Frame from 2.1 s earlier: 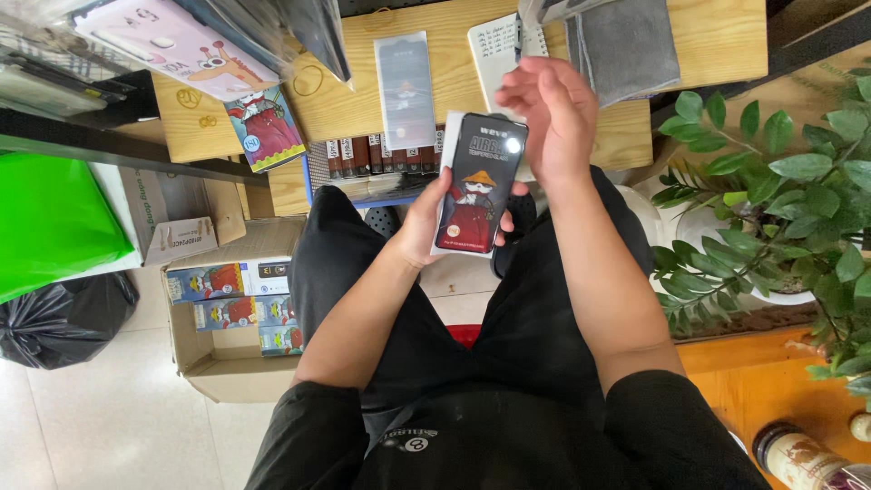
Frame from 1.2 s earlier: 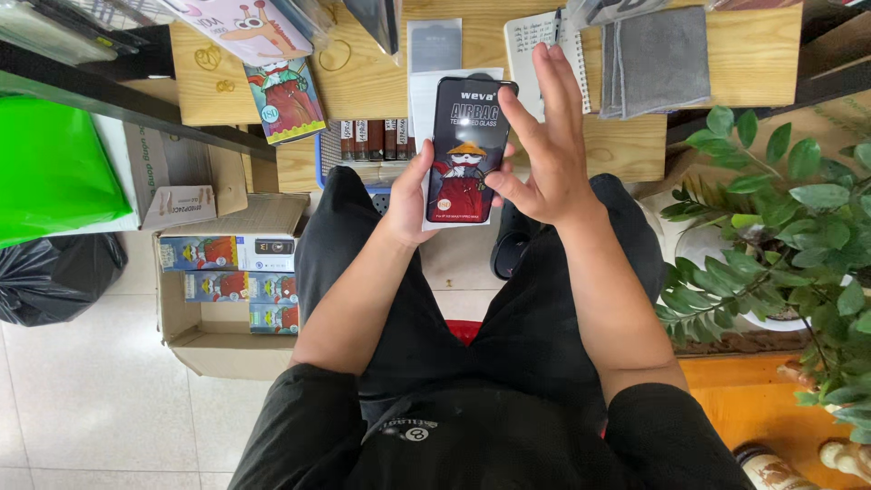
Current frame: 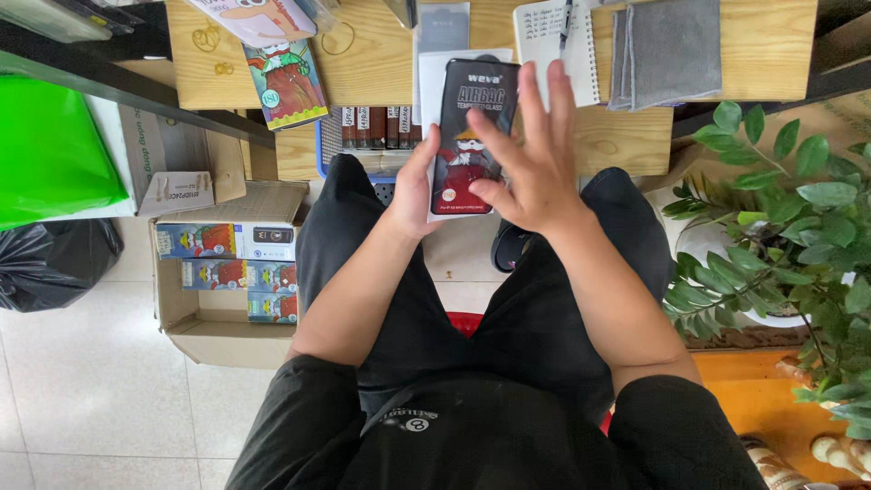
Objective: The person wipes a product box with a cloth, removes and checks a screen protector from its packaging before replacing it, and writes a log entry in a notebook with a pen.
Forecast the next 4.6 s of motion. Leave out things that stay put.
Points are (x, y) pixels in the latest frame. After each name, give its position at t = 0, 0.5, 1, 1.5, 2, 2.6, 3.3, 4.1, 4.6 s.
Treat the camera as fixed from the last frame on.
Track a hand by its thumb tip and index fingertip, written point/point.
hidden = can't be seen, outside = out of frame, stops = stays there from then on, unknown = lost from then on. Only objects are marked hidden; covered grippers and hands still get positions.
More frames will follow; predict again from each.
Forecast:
black Weva tempered glass screen protector: (474, 136) (428, 116) (430, 119) (480, 131) (492, 150) (499, 159) (487, 152) (464, 138) (445, 121)
translucent white sleeve: (431, 109) (382, 82) (382, 82) (440, 106) (458, 120) (471, 131) (448, 127) (420, 102) (414, 95)
left hand: (431, 119)/(486, 124) (381, 95)/(459, 95) (384, 106)/(458, 94) (431, 126)/(495, 120) (451, 146)/(514, 158) (466, 157)/(509, 162) (444, 151)/(504, 159) (420, 128)/(486, 131) (415, 105)/(448, 111)
right hand: (476, 185)/(475, 107) (420, 250)/(399, 196) (468, 206)/(453, 142) (461, 211)/(440, 148) (530, 158)/(529, 82) (485, 181)/(487, 108) (527, 158)/(540, 78) (511, 188)/(516, 99) (479, 210)/(469, 128)

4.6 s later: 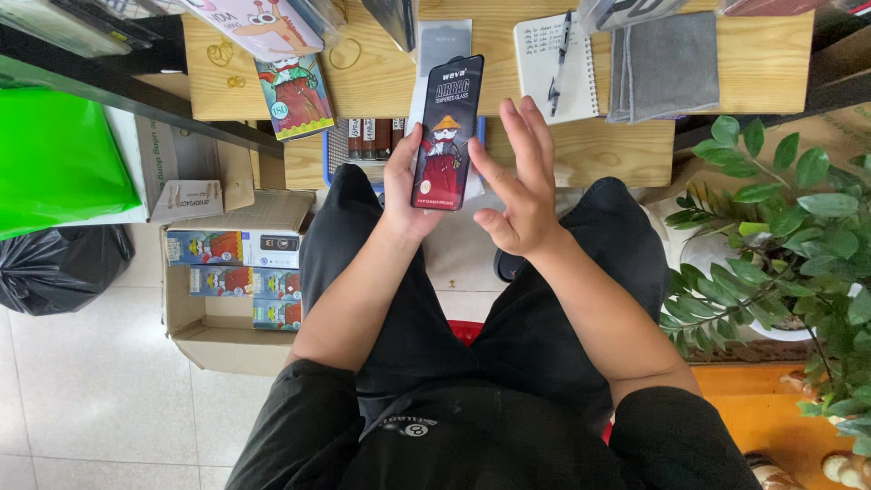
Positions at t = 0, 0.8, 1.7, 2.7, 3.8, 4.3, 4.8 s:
black Weva tempered glass screen protector: (448, 133) (428, 131) (442, 134) (520, 167) (515, 144) (563, 142) (564, 151)
translucent white sleeve: (418, 109) (393, 119) (400, 123) (502, 177) (505, 154) (486, 147) (458, 127)
left hand: (418, 119)/(451, 124) (400, 127)/(452, 111) (411, 122)/(469, 111) (520, 226)/(511, 131) (519, 214)/(517, 131) (467, 167)/(479, 111) (457, 132)/(486, 131)
right hand: (478, 219)/(469, 140) (473, 246)/(458, 181) (447, 248)/(429, 200) (549, 193)/(506, 133) (541, 142)/(530, 79) (624, 102)/(571, 50) (633, 114)/(564, 66)

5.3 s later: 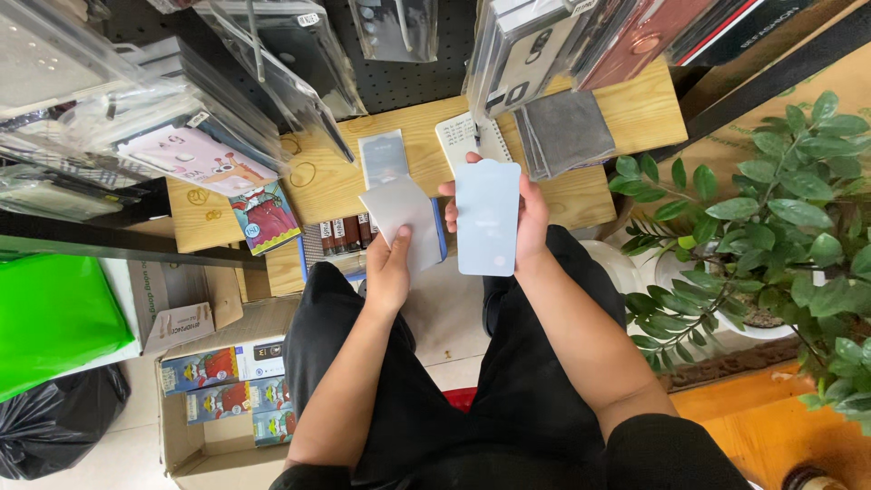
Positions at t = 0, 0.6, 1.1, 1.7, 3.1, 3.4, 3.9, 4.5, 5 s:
black Weva tempered glass screen protector: (487, 218) (485, 216) (484, 223) (461, 232) (468, 197) (438, 212) (414, 251) (338, 228) (264, 213)
translucent white sleeve: (404, 225) (412, 223) (415, 227) (421, 242) (441, 222) (427, 225) (414, 251) (338, 228) (264, 213)
black Weva tempered glass screen protector: (385, 158) (385, 158) (385, 158) (385, 158) (385, 158) (385, 158) (385, 158) (385, 158) (384, 178)
translucent white sleeve: (385, 158) (385, 158) (385, 158) (385, 158) (385, 158) (385, 158) (385, 158) (385, 158) (384, 178)
left hand: (404, 225)/(419, 235) (418, 231)/(418, 230) (422, 237)/(420, 228) (406, 226)/(418, 240) (433, 237)/(431, 228) (428, 233)/(430, 226) (417, 222)/(421, 223) (331, 229)/(312, 208) (252, 203)/(235, 195)
right hand: (525, 177)/(469, 154) (520, 175)/(465, 154) (520, 182)/(462, 161) (468, 222)/(439, 180) (496, 171)/(506, 153) (470, 189)/(475, 157) (421, 232)/(421, 207) (439, 199)/(438, 179) (398, 213)/(419, 207)

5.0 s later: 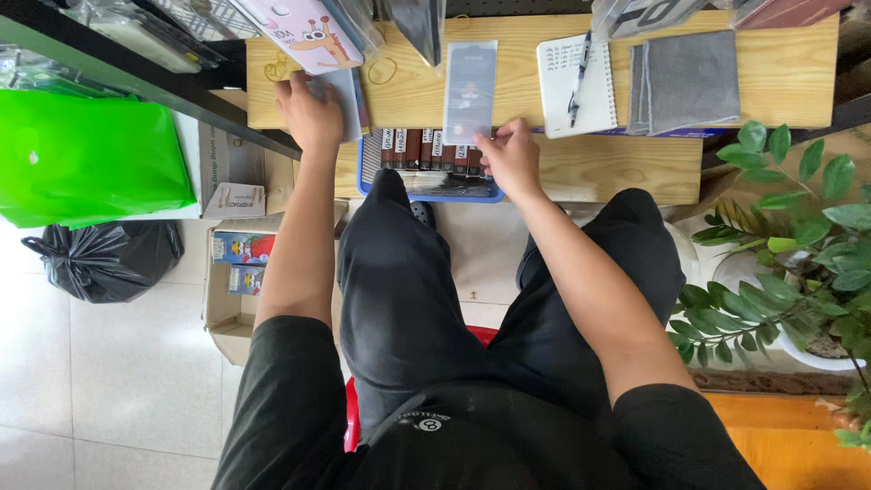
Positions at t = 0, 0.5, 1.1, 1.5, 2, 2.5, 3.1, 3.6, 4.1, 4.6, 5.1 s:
black Weva tempered glass screen protector: (470, 93) (482, 96) (462, 156) (463, 156) (454, 157) (446, 147) (533, 227) (635, 149) (544, 186) (514, 216) (497, 204)
translucent white sleeve: (470, 93) (482, 96) (462, 156) (463, 164) (455, 167) (450, 168) (522, 247) (532, 265) (501, 269) (492, 283) (467, 203)
left hand: (327, 91)/(312, 79) (420, 147)/(408, 131) (414, 125)/(506, 134) (423, 134)/(500, 149) (408, 137)/(498, 155) (403, 140)/(493, 159) (491, 185)/(561, 253) (523, 236)/(567, 272) (499, 187)/(562, 218) (488, 178)/(552, 193) (464, 166)/(531, 186)
right hand: (473, 136)/(496, 134) (490, 153)/(498, 140) (494, 194)/(492, 202) (484, 207)/(488, 204) (471, 224)/(472, 224) (473, 225)/(476, 225) (597, 195)/(543, 139) (713, 115)/(676, 82) (608, 130)/(574, 115) (563, 159)/(529, 143) (573, 134)/(576, 159)

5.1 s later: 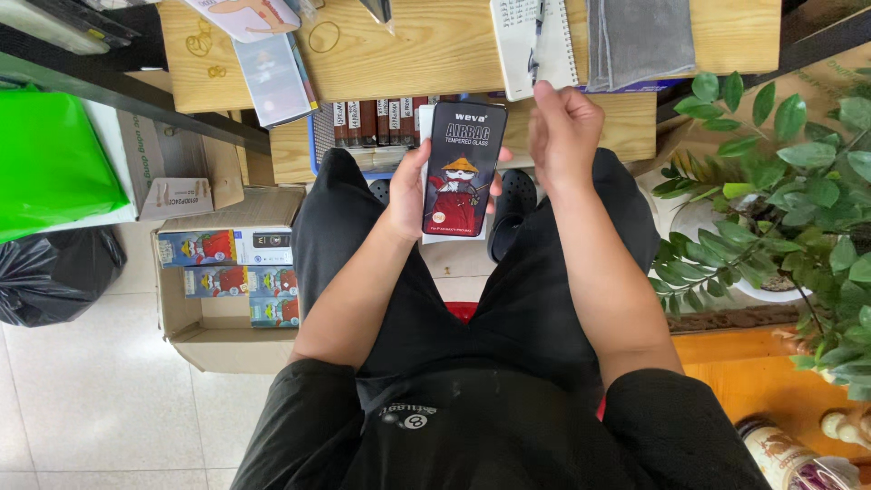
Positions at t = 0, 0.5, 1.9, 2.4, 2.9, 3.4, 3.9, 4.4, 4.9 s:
black Weva tempered glass screen protector: (463, 169) (455, 171) (450, 159) (453, 157) (463, 164) (442, 146) (390, 121) (413, 130) (454, 148)
translucent white sleeve: (430, 170) (414, 152) (410, 142) (416, 140) (430, 135) (402, 123) (379, 175) (411, 211) (417, 129)
left hand: (423, 130)/(496, 147) (408, 136)/(490, 147) (411, 130)/(480, 133) (411, 123)/(483, 132) (434, 137)/(487, 139) (406, 120)/(456, 119) (348, 100)/(420, 89) (370, 105)/(437, 93) (418, 123)/(460, 123)
right hand: (534, 88)/(538, 116) (536, 126)/(546, 139) (572, 126)/(570, 139) (554, 128)/(550, 143) (490, 156)/(492, 94) (463, 186)/(447, 131) (425, 235)/(404, 189) (434, 220)/(414, 172) (469, 177)/(450, 128)

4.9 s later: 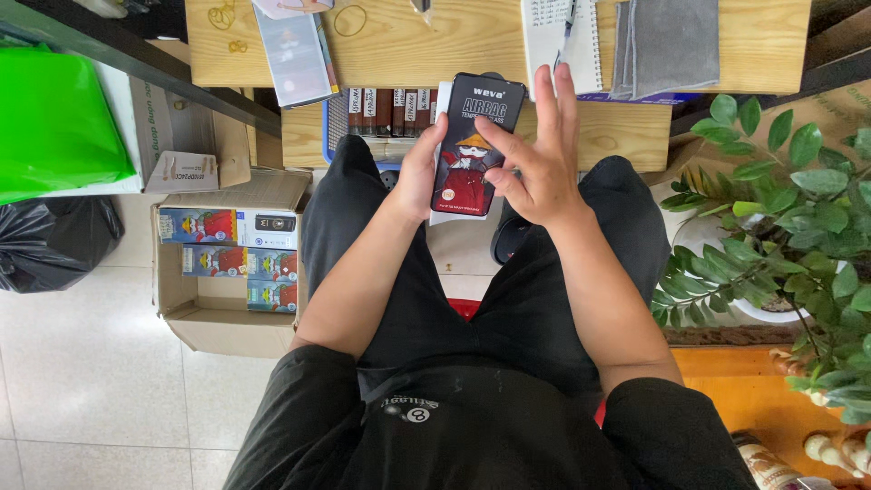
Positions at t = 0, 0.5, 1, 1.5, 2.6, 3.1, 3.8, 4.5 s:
black Weva tempered glass screen protector: (476, 144) (488, 153) (481, 148) (474, 139) (445, 121) (415, 109) (434, 117) (491, 144)
translucent white sleeve: (441, 122) (467, 117) (447, 113) (436, 146) (425, 183) (429, 191) (433, 195) (466, 160)
left hand: (443, 116)/(485, 120) (467, 127)/(501, 143) (450, 124)/(506, 126) (445, 112)/(493, 110) (406, 95)/(479, 94) (369, 86)/(445, 76) (392, 91)/(468, 93) (462, 122)/(486, 93)
right hand: (492, 174)/(476, 123) (478, 172)/(484, 112) (514, 144)/(533, 72) (449, 192)/(445, 128) (432, 213)/(424, 163) (461, 194)/(451, 139) (460, 195)/(457, 136) (490, 211)/(467, 150)

